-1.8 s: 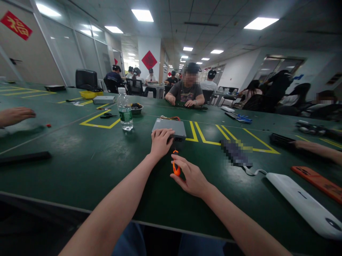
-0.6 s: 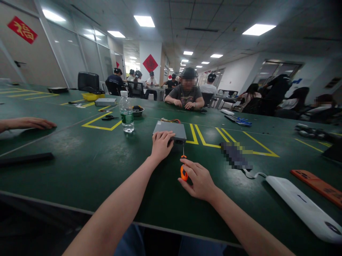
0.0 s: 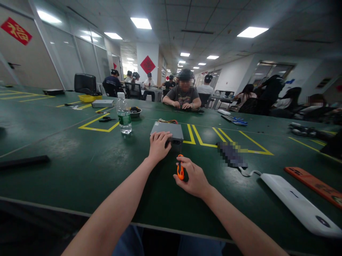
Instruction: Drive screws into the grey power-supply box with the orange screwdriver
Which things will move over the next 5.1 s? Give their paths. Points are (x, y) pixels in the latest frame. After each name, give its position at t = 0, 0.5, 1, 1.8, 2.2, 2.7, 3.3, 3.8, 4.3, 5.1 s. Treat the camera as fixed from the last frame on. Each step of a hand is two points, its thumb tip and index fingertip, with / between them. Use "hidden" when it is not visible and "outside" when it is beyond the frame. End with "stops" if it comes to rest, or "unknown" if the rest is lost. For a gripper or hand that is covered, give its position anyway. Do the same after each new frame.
orange screwdriver: (180, 165) (179, 165) (180, 166) (176, 166) (174, 166) (171, 167) (172, 167) (172, 164) stops
right hand: (178, 179)/(180, 168) (176, 180)/(178, 169) (178, 179)/(179, 170) (175, 181)/(175, 171) (171, 181)/(171, 170) (168, 185)/(169, 174) (169, 184)/(169, 173) (172, 181)/(168, 168) (171, 181)/(167, 168) (171, 181)/(169, 170)

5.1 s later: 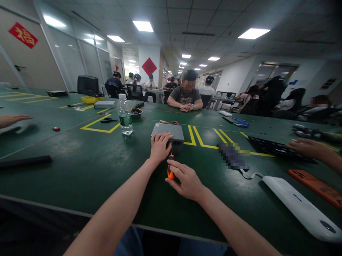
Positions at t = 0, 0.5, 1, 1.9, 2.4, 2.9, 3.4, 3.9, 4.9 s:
orange screwdriver: (171, 166) (172, 166) (173, 166) (173, 166) (172, 166) (188, 164) (188, 161) (185, 163) (189, 161)
right hand: (171, 182)/(170, 172) (171, 182)/(171, 171) (170, 182)/(171, 171) (170, 181)/(171, 172) (172, 182)/(173, 171) (191, 174)/(186, 164) (189, 172)/(186, 162) (184, 174)/(183, 166) (189, 169)/(185, 164)

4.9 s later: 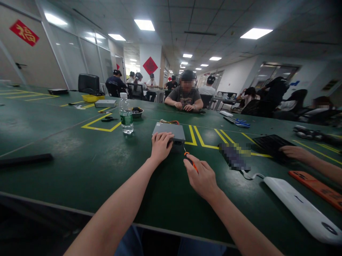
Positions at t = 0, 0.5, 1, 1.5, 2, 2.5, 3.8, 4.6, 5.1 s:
orange screwdriver: (190, 161) (190, 159) (191, 160) (190, 161) (192, 161) (191, 160) hidden (184, 166) (184, 169)

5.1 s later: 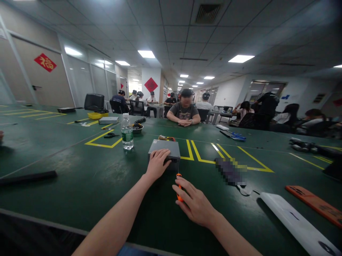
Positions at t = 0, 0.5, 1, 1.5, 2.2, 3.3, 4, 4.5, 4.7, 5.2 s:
right hand: (182, 202)/(176, 190) (178, 206)/(173, 195) (177, 205)/(175, 192) (176, 206)/(175, 193) (175, 205)/(173, 192) (176, 203)/(176, 193) (177, 203)/(177, 192) (179, 199)/(179, 191) (177, 203)/(173, 193) (175, 203)/(171, 191)

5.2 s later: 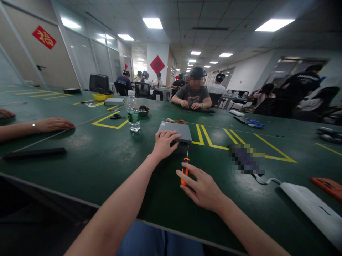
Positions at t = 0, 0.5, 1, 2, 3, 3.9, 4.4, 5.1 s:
orange screwdriver: (185, 169) (185, 170) (186, 170) (183, 169) (181, 168) (180, 167) (177, 168) (176, 167)
right hand: (186, 187)/(181, 175) (186, 187)/(183, 175) (187, 187)/(184, 174) (187, 186)/(184, 174) (181, 187)/(178, 173) (178, 184)/(180, 172) (175, 187)/(174, 174) (176, 186)/(173, 171)

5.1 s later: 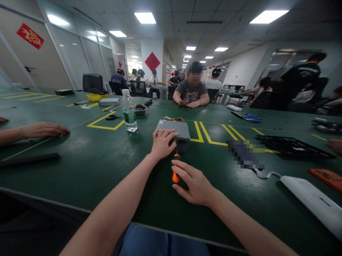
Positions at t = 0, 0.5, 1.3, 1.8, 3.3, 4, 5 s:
orange screwdriver: (176, 167) (177, 168) (177, 167) (176, 166) (176, 167) (183, 168) (197, 165)
right hand: (177, 187)/(173, 172) (177, 187)/(175, 174) (177, 184)/(174, 176) (177, 184)/(174, 173) (177, 185)/(174, 173) (185, 183)/(185, 176) (199, 178)/(199, 171)

